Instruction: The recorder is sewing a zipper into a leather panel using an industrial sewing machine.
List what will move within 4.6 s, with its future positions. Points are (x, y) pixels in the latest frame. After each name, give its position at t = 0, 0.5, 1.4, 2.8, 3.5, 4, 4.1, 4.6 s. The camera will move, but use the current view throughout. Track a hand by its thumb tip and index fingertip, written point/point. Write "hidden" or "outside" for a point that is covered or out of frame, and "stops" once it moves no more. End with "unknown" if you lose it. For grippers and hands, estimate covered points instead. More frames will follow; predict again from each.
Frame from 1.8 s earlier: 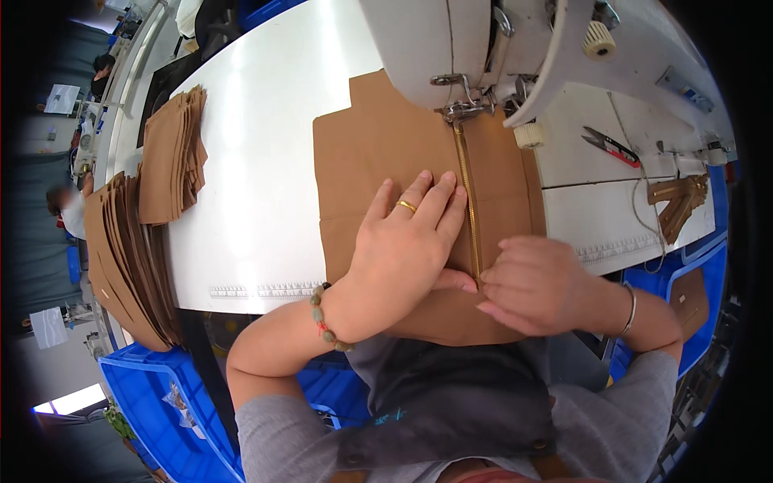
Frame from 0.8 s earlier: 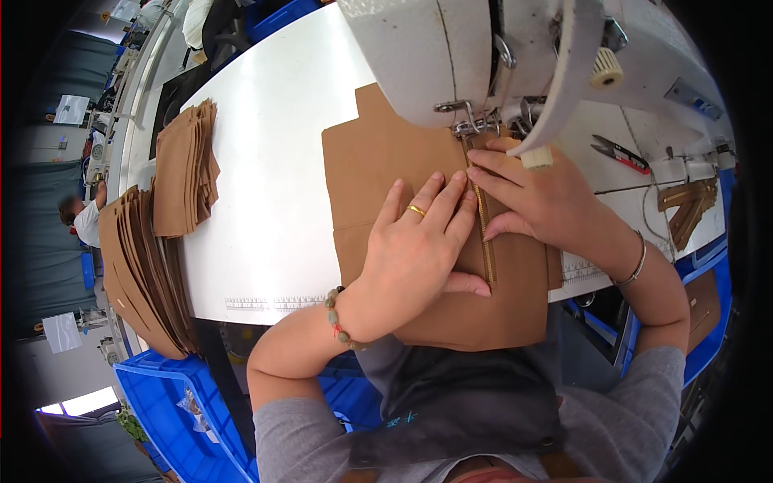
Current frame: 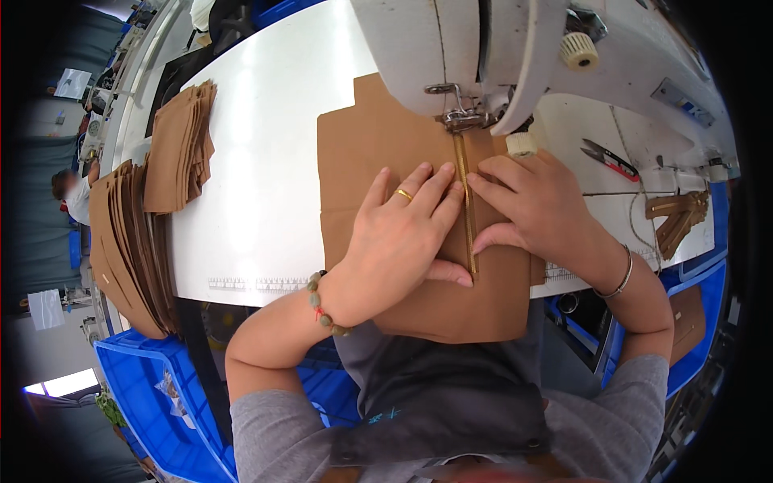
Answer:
brown leather panel with gold zipper: (430, 196) (425, 167) (422, 143) (419, 134) (412, 125) (399, 120) stops
left hand: (459, 275)/(454, 184) (454, 224)/(451, 141) (453, 212)/(450, 166) (456, 227)/(451, 171) (460, 203)/(448, 152) (457, 190)/(448, 145) stops
right hand: (482, 246)/(478, 181) (478, 223)/(471, 162) (483, 234)/(474, 187) (475, 204)/(476, 173) (505, 154)/(495, 149) (478, 185)/(473, 147) stops

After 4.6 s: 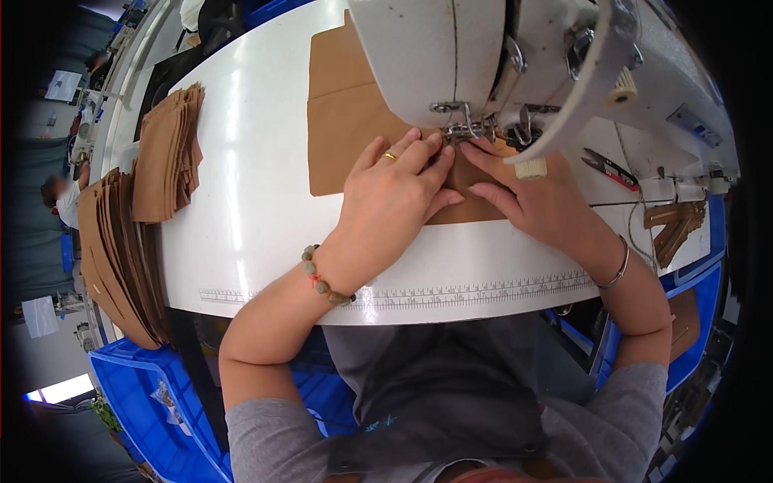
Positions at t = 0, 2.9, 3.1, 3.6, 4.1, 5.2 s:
brown leather panel with gold zipper: (394, 126) (553, 160) (577, 163) (568, 161) (526, 146) (492, 145)
left hand: (453, 199)/(450, 151) (492, 169)/(508, 145) (507, 168)/(534, 136) (443, 194)/(463, 167) (414, 180)/(425, 168) (434, 189)/(447, 157)

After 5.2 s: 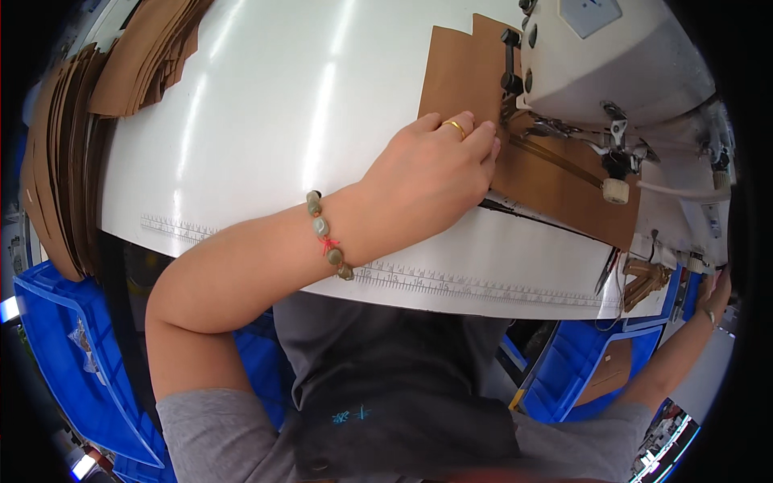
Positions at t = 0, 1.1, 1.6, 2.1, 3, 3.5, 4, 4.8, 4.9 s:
brown leather panel with gold zipper: (537, 151) (532, 143) (539, 146) (543, 155) (567, 166) (573, 166) (562, 165) stops
left hand: (463, 169)/(486, 142) (468, 164)/(480, 141) (462, 165)/(486, 140) (456, 162)/(488, 138) (465, 165)/(477, 143) (463, 162)/(470, 141) (465, 161)/(476, 137) stops

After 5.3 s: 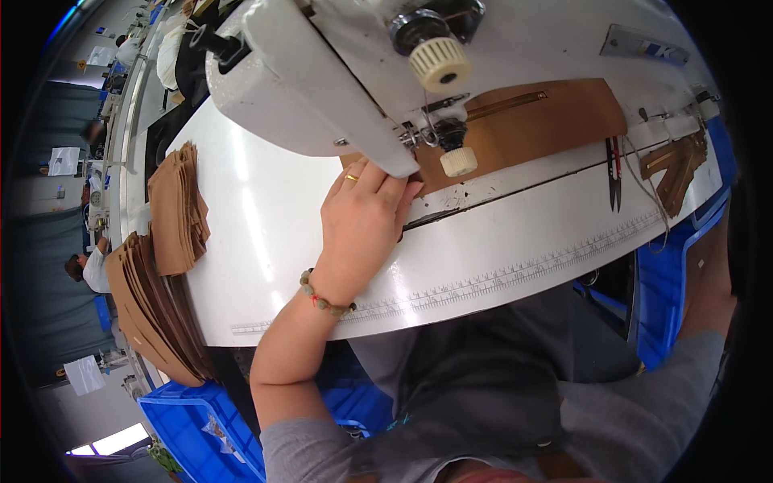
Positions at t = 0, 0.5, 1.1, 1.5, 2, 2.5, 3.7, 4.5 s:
brown leather panel with gold zipper: (495, 124) (496, 126) (490, 227) (482, 232) (490, 234) (490, 234) (487, 229) (486, 225)
red and black thread snips: (614, 174) (614, 174) (625, 144) (625, 151) stops
left hand: (412, 185)/(405, 164) (474, 184)/(480, 156) (460, 269)/(464, 238) (408, 211)/(399, 161) (438, 231)/(414, 168) (443, 230)/(415, 170) (440, 220)/(414, 164) (435, 214)/(410, 159)

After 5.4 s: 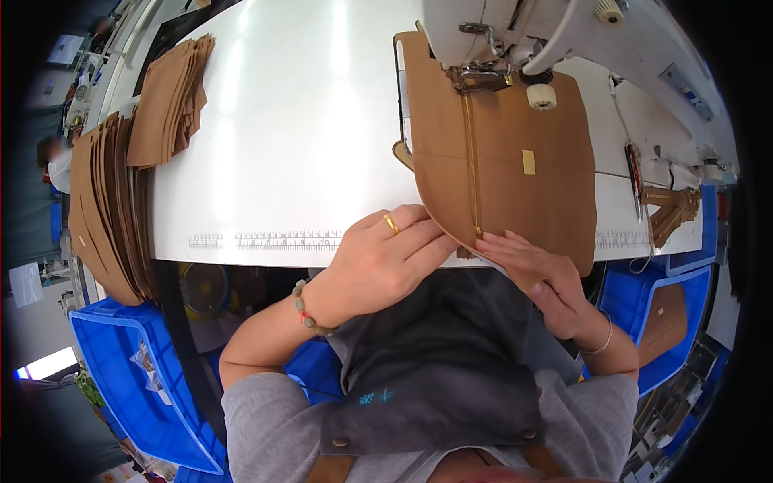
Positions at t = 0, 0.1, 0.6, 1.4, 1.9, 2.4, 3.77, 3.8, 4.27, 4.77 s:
brown leather panel with gold zipper: (507, 163) (507, 163) (511, 182) (528, 175) (520, 172) (521, 172) (501, 175) stops
left hand: (434, 247)/(446, 232) (435, 250)/(452, 231) (444, 261)/(464, 234) (466, 263)/(460, 248) (465, 265)/(460, 250) (460, 269)/(460, 244) (444, 250)/(448, 180) (447, 256)/(453, 180) (449, 260)/(452, 167) (454, 258)/(456, 172)
right hand: (522, 283)/(485, 252) (525, 285)/(486, 252) (615, 223)/(574, 174) (564, 222)/(557, 198) (564, 167)/(557, 137) (603, 140)/(606, 108) (472, 291)/(473, 246) (474, 289)/(474, 245) (481, 261)/(477, 182) (485, 261)/(480, 180)

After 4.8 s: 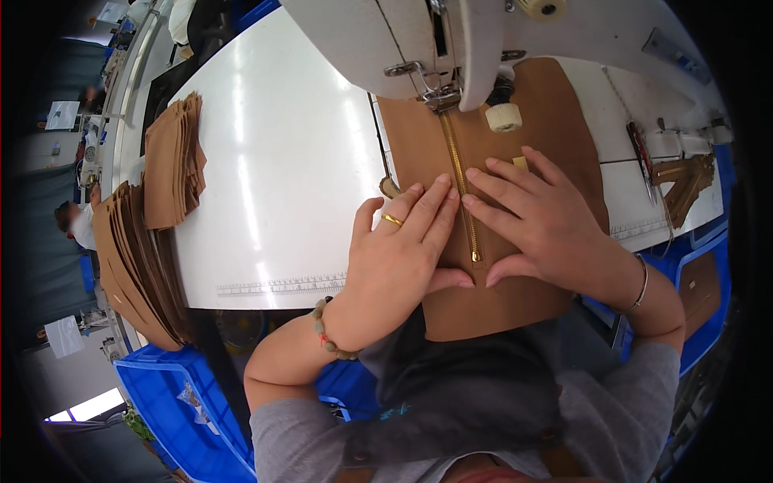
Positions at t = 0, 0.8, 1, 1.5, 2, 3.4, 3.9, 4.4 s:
brown leather panel with gold zipper: (496, 186) (488, 151) (487, 148) (489, 150) (488, 153) (483, 133) (476, 120) (475, 121)
left hand: (462, 279)/(449, 195) (450, 213)/(434, 126) (449, 207)/(432, 121) (448, 214)/(431, 143) (453, 229)/(443, 157) (453, 198)/(441, 142) (455, 182)/(437, 128) (458, 198)/(440, 135)
right hand: (494, 277)/(475, 198) (479, 212)/(459, 137) (477, 206)/(458, 133) (480, 214)/(468, 156) (480, 214)/(467, 162) (474, 186)/(460, 136) (472, 175)/(459, 121) (474, 172)/(464, 123)

